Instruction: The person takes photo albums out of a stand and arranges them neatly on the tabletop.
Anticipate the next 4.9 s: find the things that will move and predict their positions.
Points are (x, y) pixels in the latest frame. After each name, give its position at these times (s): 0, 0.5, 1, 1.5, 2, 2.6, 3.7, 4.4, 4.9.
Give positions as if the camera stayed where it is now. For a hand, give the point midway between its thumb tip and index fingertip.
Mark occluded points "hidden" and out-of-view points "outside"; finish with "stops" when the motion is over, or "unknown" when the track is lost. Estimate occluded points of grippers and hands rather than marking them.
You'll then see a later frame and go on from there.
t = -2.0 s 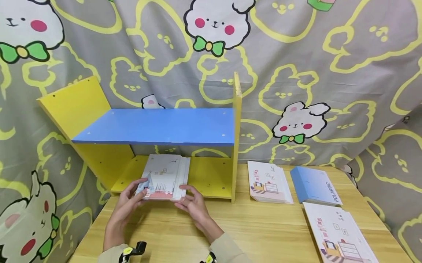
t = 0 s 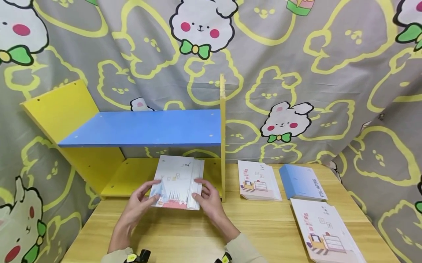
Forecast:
stack of white photo albums with tent cover: (177, 183) (183, 184) (183, 186) (185, 188) (184, 191) (186, 191) (198, 196) (210, 199) (219, 199)
left hand: (158, 191) (162, 191) (162, 193) (164, 197) (162, 199) (161, 199) (172, 205) (184, 207) (193, 207)
right hand: (194, 189) (200, 191) (202, 191) (204, 193) (204, 195) (207, 196) (221, 201) (233, 204) (242, 205)

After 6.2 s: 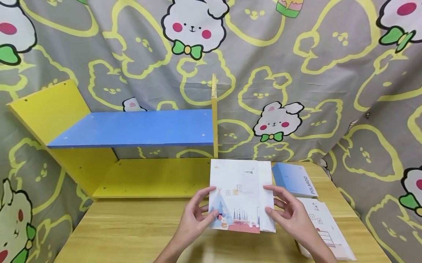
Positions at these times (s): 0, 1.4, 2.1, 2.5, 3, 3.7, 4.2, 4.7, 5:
stack of white photo albums with tent cover: (241, 195) (259, 200) (261, 202) (262, 204) (262, 206) stops
left hand: (217, 202) (235, 205) (238, 207) (239, 209) (240, 210) stops
right hand: (266, 199) (283, 201) (284, 202) (285, 205) (285, 206) (284, 208) stops

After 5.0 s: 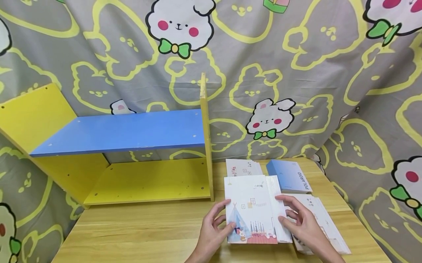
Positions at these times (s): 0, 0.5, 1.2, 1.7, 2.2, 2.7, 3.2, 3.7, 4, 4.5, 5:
stack of white photo albums with tent cover: (255, 209) (255, 209) (255, 211) (254, 213) (255, 214) (256, 216) (256, 217) (256, 218) (256, 218) stops
left hand: (234, 214) (234, 215) (234, 216) (235, 217) (235, 218) (236, 222) (236, 223) (236, 224) (236, 225) stops
right hand: (277, 208) (277, 209) (276, 210) (275, 211) (276, 213) (277, 215) (276, 216) (276, 218) stops

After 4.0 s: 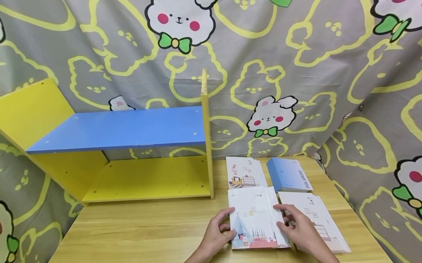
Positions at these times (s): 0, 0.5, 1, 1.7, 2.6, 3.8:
left hand: (236, 223) (237, 224) (238, 226) (238, 226) (238, 226) (219, 209)
right hand: (277, 218) (277, 218) (278, 220) (277, 223) (272, 226) (273, 208)

